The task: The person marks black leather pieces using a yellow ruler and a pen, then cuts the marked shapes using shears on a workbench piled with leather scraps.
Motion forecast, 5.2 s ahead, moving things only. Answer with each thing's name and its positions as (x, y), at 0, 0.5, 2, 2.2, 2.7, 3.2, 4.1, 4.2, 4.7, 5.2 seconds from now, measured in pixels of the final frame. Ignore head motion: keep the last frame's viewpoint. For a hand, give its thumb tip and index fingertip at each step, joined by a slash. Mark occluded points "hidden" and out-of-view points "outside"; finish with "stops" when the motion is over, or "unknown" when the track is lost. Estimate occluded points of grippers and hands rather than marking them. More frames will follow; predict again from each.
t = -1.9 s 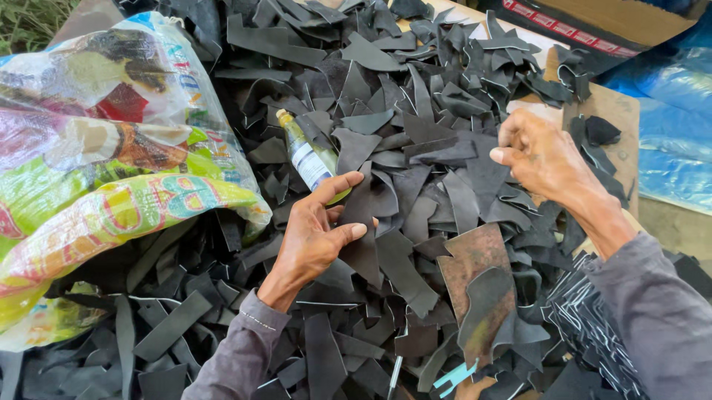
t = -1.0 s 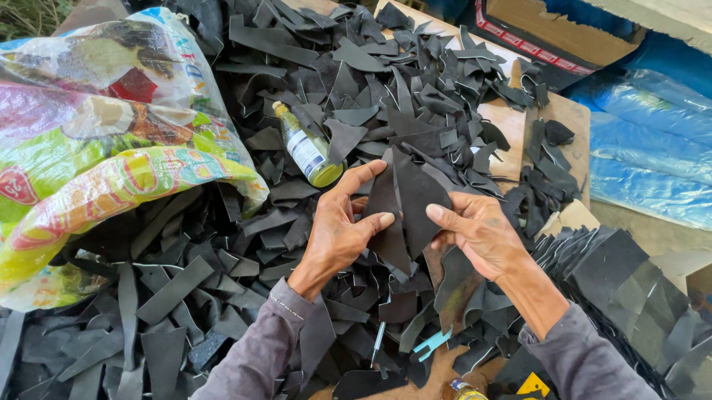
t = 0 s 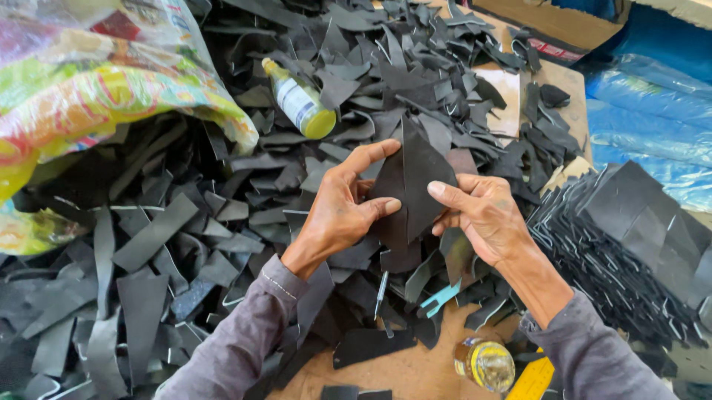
triangular black leather piece: (389, 192) outside outside outside outside stops
black leather piece with rounded side: (424, 178) (460, 332) hidden outside stops
small glue jar with yellow rim: (485, 363) (485, 363) (485, 363) (485, 363) (508, 373) (544, 353) outside stops
yellow try square ruler: (532, 379) (532, 379) (532, 379) (532, 379) (532, 379) (532, 379) (613, 386) (665, 398) outside outside
left hand: (396, 207)/(397, 145) (430, 395)/(429, 318) outside outside outside outside/(588, 380) outside outside outside outside
right hand: (438, 187)/(429, 195) (475, 348)/(467, 343) outside outside outside outside outside outside outside outside

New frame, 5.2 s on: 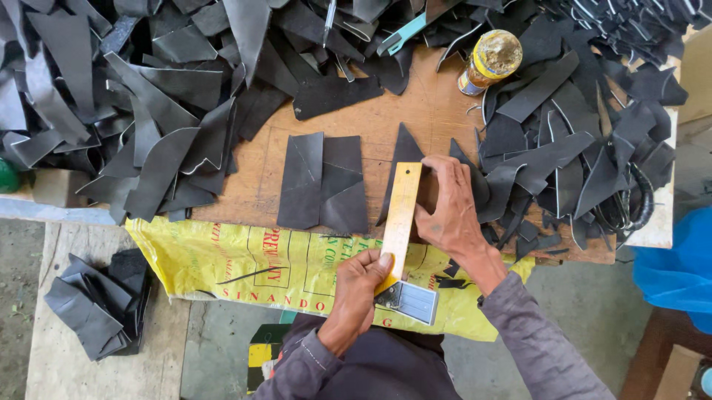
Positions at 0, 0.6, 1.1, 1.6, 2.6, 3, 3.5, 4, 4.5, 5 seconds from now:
yellow try square ruler: (398, 228) (404, 214) (409, 194) (409, 191) (407, 186) (407, 185) (411, 176) stops
teal utility knife: (403, 34) (403, 34) (403, 34) (403, 34) (403, 34) (403, 34) (403, 34) (403, 34) (447, 6) (363, 121)
left hand: (390, 254)/(397, 256) (386, 255)/(395, 260) (390, 237)/(398, 245) (392, 234)/(399, 250) (389, 234)/(394, 254) (387, 233)/(395, 253) (385, 234)/(393, 253) (390, 237)/(374, 252) (425, 29)/(427, 22) (358, 148)/(365, 133)
right hand: (415, 201)/(422, 162) (409, 196)/(416, 164) (412, 185)/(418, 146) (413, 181)/(417, 144) (404, 198)/(418, 142) (401, 206)/(417, 145) (398, 210)/(416, 147) (399, 211)/(413, 137) (403, 204)/(417, 130) (401, 206)/(416, 137)

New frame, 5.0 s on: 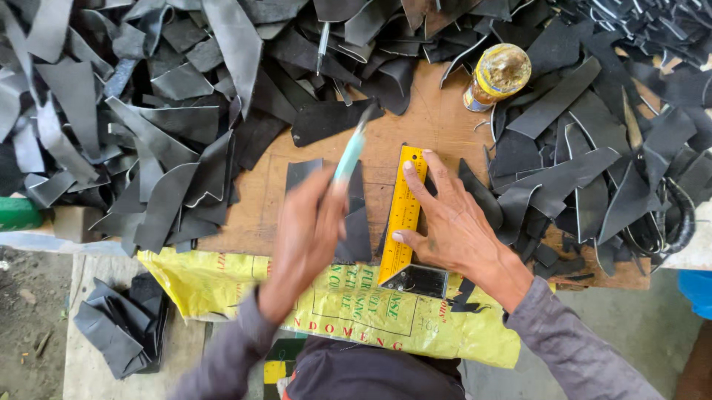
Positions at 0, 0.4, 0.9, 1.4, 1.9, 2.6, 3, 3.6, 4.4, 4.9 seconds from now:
teal utility knife: (349, 158) (379, 225) (391, 227) (392, 221) (393, 220) (393, 218) (394, 216) (395, 220) (385, 262) (384, 275)
left hand: (346, 188)/(353, 171) (380, 244)/(381, 226) (393, 236)/(395, 222) (393, 228)/(397, 219) (393, 228)/(395, 223) (392, 229)/(393, 219) (393, 224)/(396, 226) (395, 233)/(395, 228) (383, 276)/(383, 265) (383, 291)/(383, 281)

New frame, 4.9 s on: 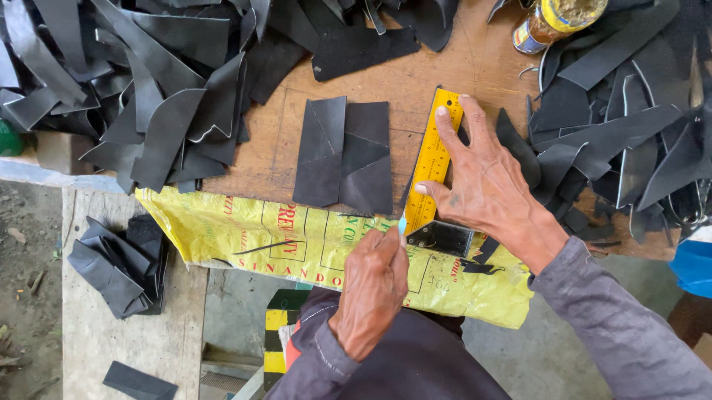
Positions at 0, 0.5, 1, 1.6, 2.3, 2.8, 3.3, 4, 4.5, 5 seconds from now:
teal utility knife: (403, 227) (401, 238) (412, 179) (417, 165) (419, 170) (416, 174) (412, 187) (400, 228) (397, 233) (391, 222)
left hand: (402, 242)/(401, 232) (399, 258)/(397, 245) (410, 191)/(414, 180) (420, 172)/(420, 176) (421, 180)/(421, 183) (417, 191)/(418, 189) (412, 206)/(412, 197) (399, 246)/(399, 232) (395, 256)/(393, 240) (407, 229)/(387, 212)

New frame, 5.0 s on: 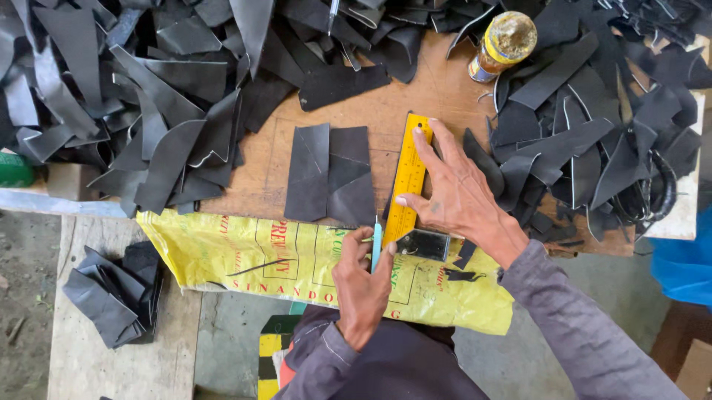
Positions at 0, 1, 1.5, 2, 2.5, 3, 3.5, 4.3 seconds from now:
triangular black leather piece: hidden (404, 162) (398, 171) (460, 143) (383, 182) (407, 189) (394, 201) (366, 228)
yellow try square ruler: (408, 181) (174, 120) (181, 126) stops
teal utility knife: (377, 242) (139, 196) (317, 109) (417, 88) (389, 85) stops
black-handled shears: (644, 164) (644, 164) (644, 164) (644, 164) (644, 164) outside outside (512, 276)
left hand: (392, 246)/(372, 231) (168, 197)/(129, 196) (305, 135)/(297, 111) (401, 99)/(403, 79) (392, 192)/(386, 162) (408, 212)/(401, 153) (384, 230)/(379, 167) (346, 268)/(340, 196)
right hand: (403, 206)/(423, 132) (491, 182)/(506, 158) (417, 179)/(388, 158) (470, 161)/(482, 149) (581, 178)/(580, 169) (696, 204)/outside outside (479, 304)/(488, 305)

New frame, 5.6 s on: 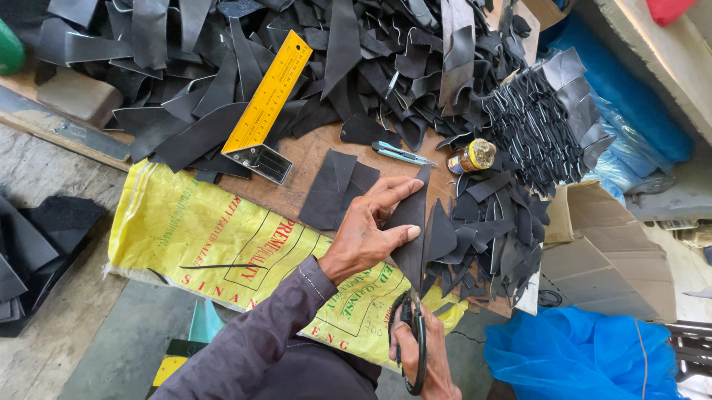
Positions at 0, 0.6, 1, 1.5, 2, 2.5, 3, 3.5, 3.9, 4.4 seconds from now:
triangular black leather piece: (409, 224) (408, 226) (409, 227) (413, 237) (414, 244) (414, 246) (411, 260) (411, 262) (410, 266) (424, 273)
black-handled shears: (415, 300) (415, 300) (415, 297) (417, 301) (418, 303) (418, 304) (420, 298) (420, 299) (420, 299) (438, 290)
left hand: (415, 234)/(422, 183) (415, 236)/(422, 186) (412, 233)/(422, 188) (413, 234)/(424, 194) (414, 240)/(424, 200) (413, 238)/(424, 204) (411, 246)/(425, 210) (411, 247)/(425, 211) (411, 253)/(424, 217) (424, 254)/(437, 224)
right hand: (400, 318)/(398, 325) (401, 321)/(397, 326) (401, 321)/(397, 324) (401, 322)/(399, 326) (404, 322)/(403, 331) (402, 322)/(398, 330) (402, 319)/(402, 324) (402, 315)/(398, 325) (400, 317)/(396, 317) (423, 304)/(417, 312)

